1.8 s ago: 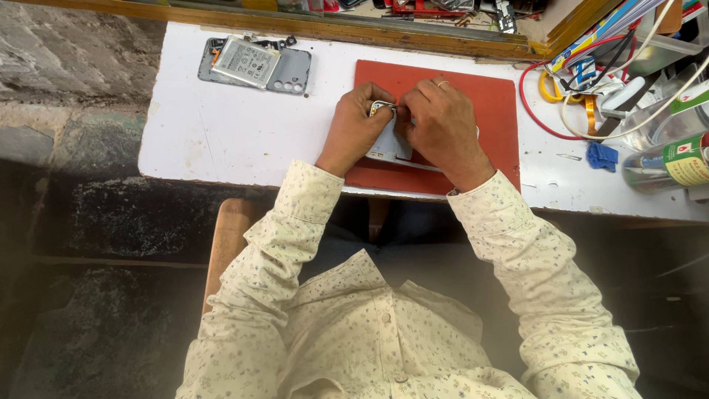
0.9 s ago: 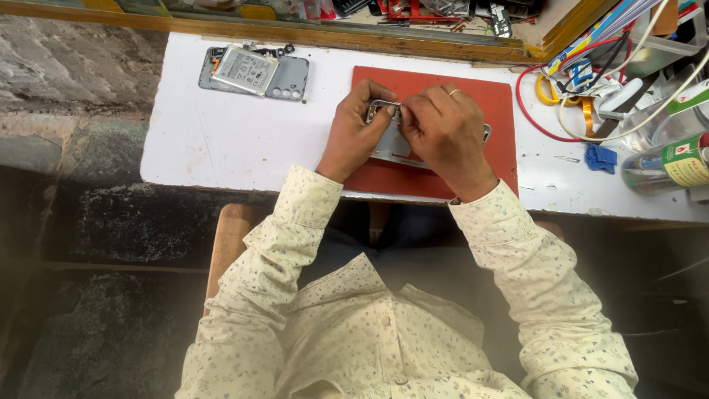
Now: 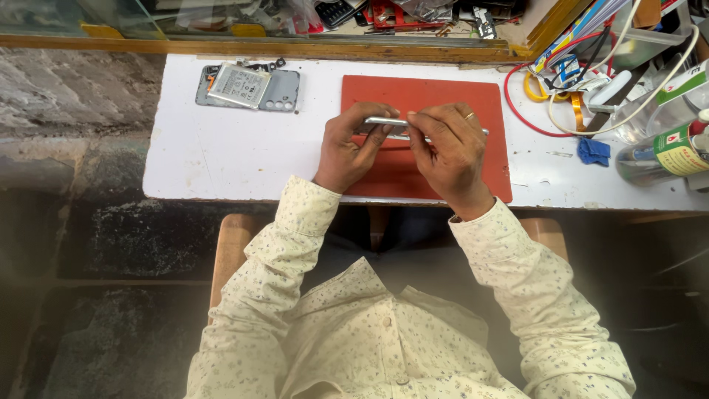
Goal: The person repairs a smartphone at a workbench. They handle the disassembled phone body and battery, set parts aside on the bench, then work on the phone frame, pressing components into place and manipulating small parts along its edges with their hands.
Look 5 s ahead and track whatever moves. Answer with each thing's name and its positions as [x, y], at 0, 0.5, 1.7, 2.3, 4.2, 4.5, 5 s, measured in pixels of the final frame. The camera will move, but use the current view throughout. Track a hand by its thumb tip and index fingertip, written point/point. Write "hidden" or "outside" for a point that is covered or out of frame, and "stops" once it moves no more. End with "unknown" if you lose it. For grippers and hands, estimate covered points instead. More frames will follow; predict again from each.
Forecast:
silver phone midframe: [412, 130] [414, 131] [402, 131] [398, 129] [416, 126] [394, 132] [393, 134]
left hand: [391, 124]/[388, 115] [382, 122]/[377, 121] [377, 119]/[362, 125] [372, 117]/[356, 123] [386, 133]/[383, 111] [369, 124]/[364, 121] [368, 123]/[356, 125]
right hand: [409, 120]/[412, 116] [431, 137]/[440, 114] [547, 209]/[545, 210] [599, 210]/[602, 202] unknown

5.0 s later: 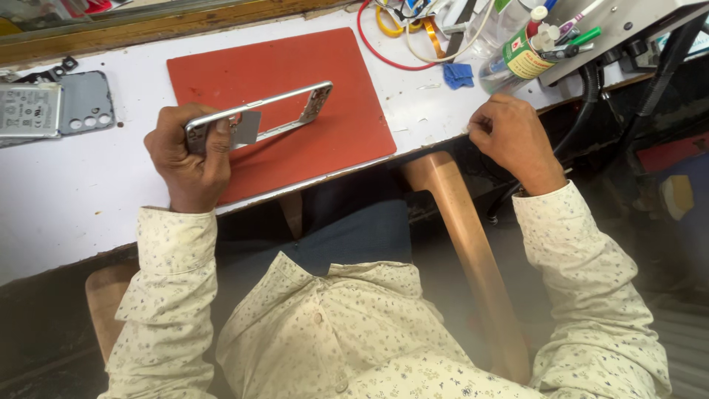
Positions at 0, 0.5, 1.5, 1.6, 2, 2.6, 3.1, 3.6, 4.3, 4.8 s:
left hand: [225, 115]/[210, 122] [226, 115]/[210, 121] [240, 129]/[230, 124] [243, 133]/[231, 128] [246, 132]/[235, 126] [245, 130]/[234, 124] [254, 138]/[239, 136] [241, 128]/[234, 122] [244, 129]/[235, 124] [239, 124]/[232, 123]
right hand: [472, 127]/[477, 123] [470, 128]/[476, 126] [250, 122]/[256, 115] [246, 124]/[254, 117] [238, 121]/[249, 112] [236, 120]/[248, 113] [247, 131]/[247, 113] [257, 103]/[244, 90] [259, 126]/[237, 113] [273, 123]/[235, 113]

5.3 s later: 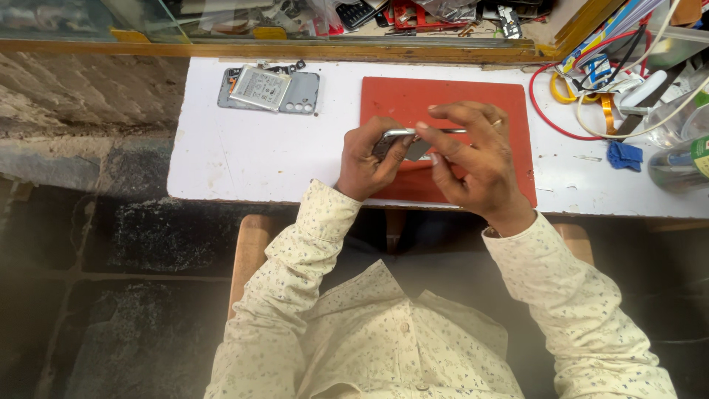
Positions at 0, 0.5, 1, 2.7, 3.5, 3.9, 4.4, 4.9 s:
silver phone midframe: [434, 144] [423, 136] [406, 113] hidden [210, 102] stops
left hand: [409, 137]/[403, 134] [389, 105]/[385, 111] [376, 103]/[378, 94] unknown
right hand: [435, 154]/[418, 128] [447, 181]/[472, 108] [406, 169]/[454, 119] [415, 180]/[438, 146] [471, 252]/[472, 246] [465, 247]/[467, 235] [456, 245]/[458, 233] [519, 204]/[532, 194]

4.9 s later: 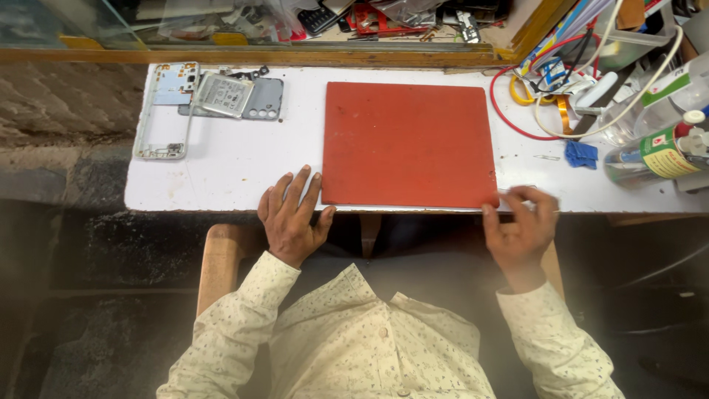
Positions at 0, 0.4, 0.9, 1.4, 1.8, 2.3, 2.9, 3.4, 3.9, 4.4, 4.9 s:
black-edged phone display panel: hidden hidden hidden hidden hidden outside [483, 34] [464, 95] [398, 149] [392, 149] [389, 152]
red rubber work mat: [409, 144] [409, 144] [409, 144] [401, 134] stops
left hand: [333, 203]/[316, 176] [334, 204]/[316, 177] [334, 204]/[316, 177] [340, 202]/[320, 173] [326, 187]/[315, 165] [324, 190]/[317, 170] [324, 185]/[316, 172] [369, 142]/[369, 127] [363, 150]/[367, 132] [354, 155]/[348, 126] [353, 156]/[351, 130]
right hand: [483, 207]/[495, 197] [480, 203]/[496, 189] [492, 202]/[490, 188] [487, 137]/[451, 115] outside outside [509, 45]/[513, 43] [480, 116]/[486, 109] [410, 179]/[417, 169] [533, 176]/[536, 153] [549, 197]/[553, 172]

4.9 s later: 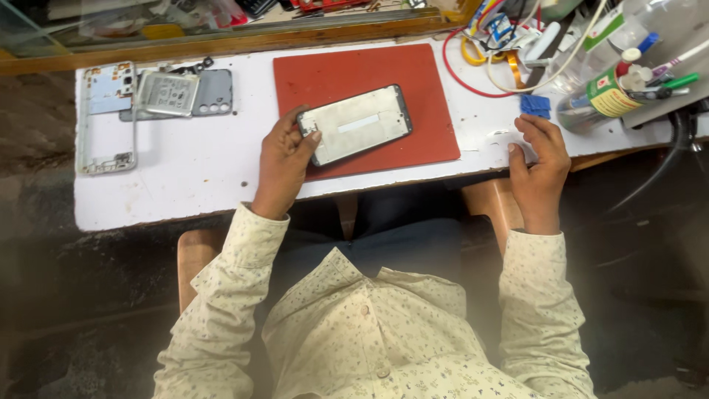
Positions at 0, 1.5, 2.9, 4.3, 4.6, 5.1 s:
black-edged phone display panel: [354, 125] [355, 126] [368, 104] [359, 111] [361, 116] [362, 120]
right hand: [514, 148]/[515, 123] [499, 169]/[498, 163] [332, 113]/[330, 107] [326, 110]/[329, 112] [340, 105]/[342, 107] [384, 91]/[385, 93]

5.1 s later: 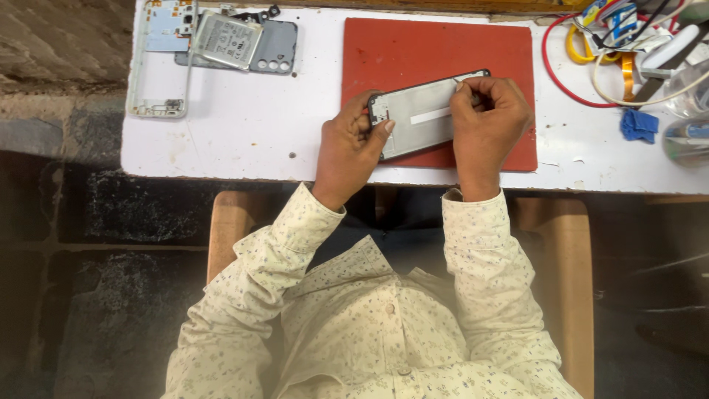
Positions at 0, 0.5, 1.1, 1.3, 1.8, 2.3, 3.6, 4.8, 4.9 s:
right hand: [463, 85]/[463, 88] [495, 80]/[495, 83] [404, 94]/[404, 96] [390, 102]/[391, 104] [388, 104]/[389, 105] [389, 104]/[389, 105] [469, 81]/[467, 83] [476, 78]/[478, 83] [464, 81]/[466, 86]

